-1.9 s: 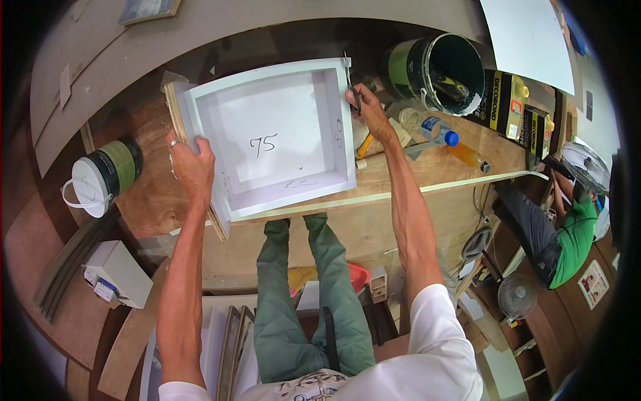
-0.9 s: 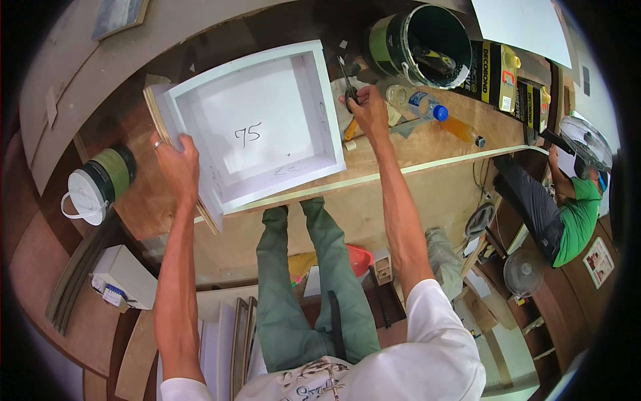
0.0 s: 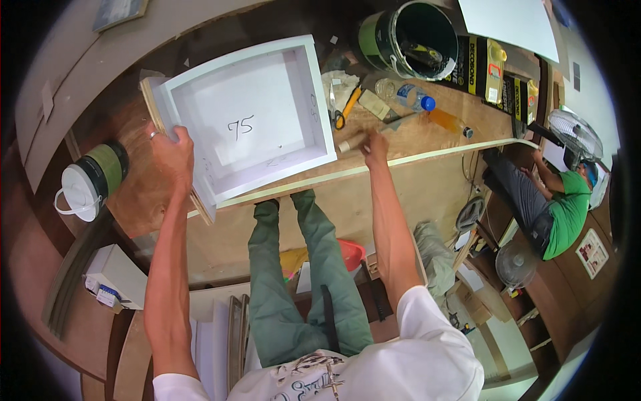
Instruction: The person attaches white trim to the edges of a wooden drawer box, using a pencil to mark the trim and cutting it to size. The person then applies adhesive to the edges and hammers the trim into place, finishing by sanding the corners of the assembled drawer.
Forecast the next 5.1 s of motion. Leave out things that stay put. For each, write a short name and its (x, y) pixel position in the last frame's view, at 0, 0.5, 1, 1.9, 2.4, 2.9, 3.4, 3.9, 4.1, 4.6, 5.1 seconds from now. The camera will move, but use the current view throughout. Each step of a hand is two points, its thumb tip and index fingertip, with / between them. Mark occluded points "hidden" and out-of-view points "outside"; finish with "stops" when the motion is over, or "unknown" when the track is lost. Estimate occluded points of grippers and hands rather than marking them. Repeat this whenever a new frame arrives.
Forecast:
long metal file with wooden handle: (386, 129) (425, 191) (432, 38) (324, 28) (268, 44) (205, 62) (164, 41) (176, 48) (188, 40) (193, 37) (294, 41)
left hand: (176, 126)/(159, 118) (180, 127)/(162, 118) (180, 127)/(162, 118) (186, 125)/(167, 113) (188, 125)/(170, 113) (186, 125)/(167, 112) (186, 125)/(167, 112) (189, 121)/(168, 108) (188, 126)/(167, 111) (185, 120)/(167, 108) (186, 121)/(169, 112)
right hand: (367, 127)/(369, 133) (409, 196)/(409, 187) (381, 19)/(359, 17) (286, 30)/(289, 29) (234, 46)/(236, 46) (172, 72)/(173, 70) (153, 73)/(158, 72) (148, 77)/(155, 71) (148, 78)/(154, 73) (164, 76)/(170, 70) (228, 47)/(233, 44)

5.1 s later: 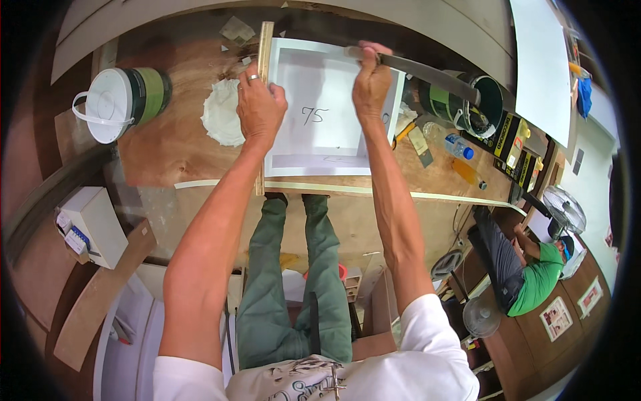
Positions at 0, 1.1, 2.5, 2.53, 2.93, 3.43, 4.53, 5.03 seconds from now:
long metal file with wooden handle: (417, 70) (477, 97) (404, 138) stops
left hand: (274, 85)/(259, 68) (267, 87)/(254, 65) (261, 84)/(242, 65) (262, 83)/(243, 65) (266, 81)/(244, 71) (269, 83)/(246, 72) (271, 81)/(248, 70) (270, 80)/(246, 66)
right hand: (364, 44)/(363, 44) (448, 71)/(438, 68) (374, 176)/(373, 170) (374, 177)/(373, 171) (389, 174)/(388, 169) (402, 139)/(405, 140) (413, 162)/(424, 154) (406, 162)/(418, 153)

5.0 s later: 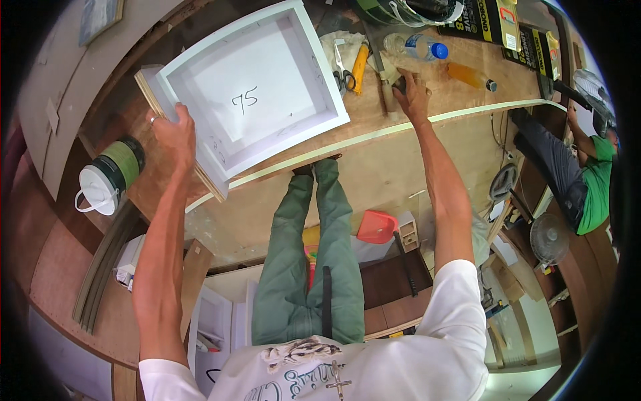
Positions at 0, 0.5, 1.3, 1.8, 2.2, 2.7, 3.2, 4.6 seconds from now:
flat wooden sanding block with gray sandpaper: (393, 76) (390, 83) (399, 103) (392, 70) (364, 71) (330, 34) (318, 22) (316, 21)
right hand: (393, 90)/(401, 74) (391, 83)/(396, 78) (408, 108)/(405, 97) (397, 68)/(406, 72) (373, 46)/(364, 50) (330, 29)/(334, 25) (320, 18)/(324, 12) (315, 19)/(324, 15)

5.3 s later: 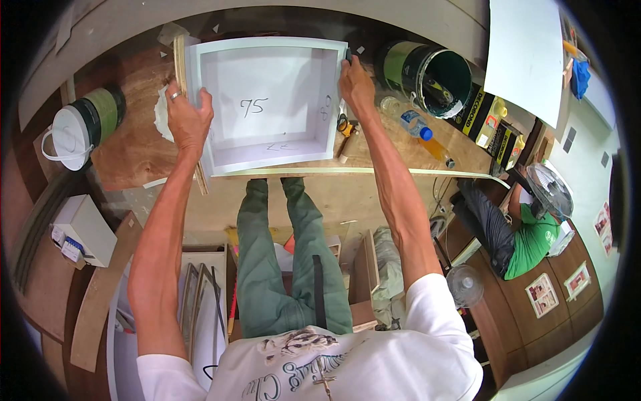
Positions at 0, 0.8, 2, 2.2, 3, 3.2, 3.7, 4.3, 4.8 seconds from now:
flat wooden sanding block with gray sandpaper: (349, 64) (350, 61) (373, 53) (369, 51) (360, 54) (352, 60) (349, 58) (348, 56) (349, 53)
right hand: (346, 63)/(350, 59) (346, 59)/(349, 57) (356, 51)/(354, 46) (351, 48)/(352, 41) (355, 54)/(356, 41) (351, 59)/(354, 51) (347, 60)/(349, 52) (345, 56)/(349, 50) (344, 52)/(347, 48)

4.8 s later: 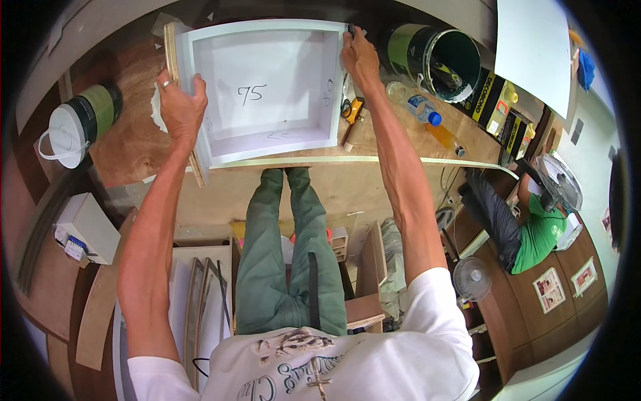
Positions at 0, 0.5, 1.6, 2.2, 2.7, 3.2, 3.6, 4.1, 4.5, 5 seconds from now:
white wooden drawer box marked 75: (258, 91) (255, 93) (257, 90) (258, 91) (259, 94) (255, 94) (254, 94) (260, 96) (256, 96) (276, 105)
flat wooden sanding block with gray sandpaper: (352, 35) (358, 22) (371, 30) (367, 17) (361, 128) (344, 156) (345, 175) (353, 189) (334, 206) (359, 210)
left hand: (198, 77)/(172, 70) (193, 76)/(169, 71) (193, 74)/(169, 69) (198, 75)/(176, 71) (200, 72)/(174, 68) (197, 64)/(169, 59) (190, 63)/(164, 60) (195, 65)/(171, 58) (188, 70)/(165, 63) (286, 135)/(279, 118)
right hand: (346, 34)/(350, 30) (346, 21)/(350, 19) (352, 30)/(356, 24) (348, 21)/(354, 15) (352, 112)/(351, 103) (342, 146)/(344, 133) (345, 156)/(347, 149) (354, 176)/(351, 169) (332, 202)/(329, 194) (365, 218)/(357, 208)

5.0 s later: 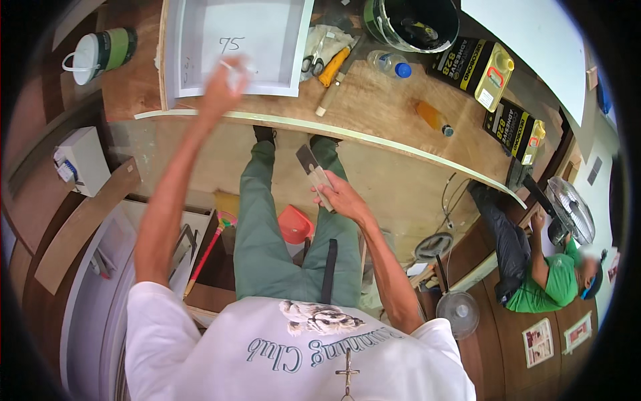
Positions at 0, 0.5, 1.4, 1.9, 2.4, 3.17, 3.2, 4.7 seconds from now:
white wooden drawer box marked 75: (235, 44) (235, 44) (220, 48) (234, 54) stops
flat wooden sanding block with gray sandpaper: (317, 176) (341, 179) (347, 79) (335, 75) (335, 72) (339, 71) (338, 71) (332, 70)
left hand: (243, 73)/(241, 58) (313, 157)/(313, 161) (251, 63)/(255, 58) (250, 64)/(250, 58) stops
right hand: (321, 186)/(316, 175) (354, 193)/(340, 177) (321, 78)/(329, 84) (310, 77)/(318, 86) (311, 77)/(319, 84) (313, 76)/(317, 83) stops

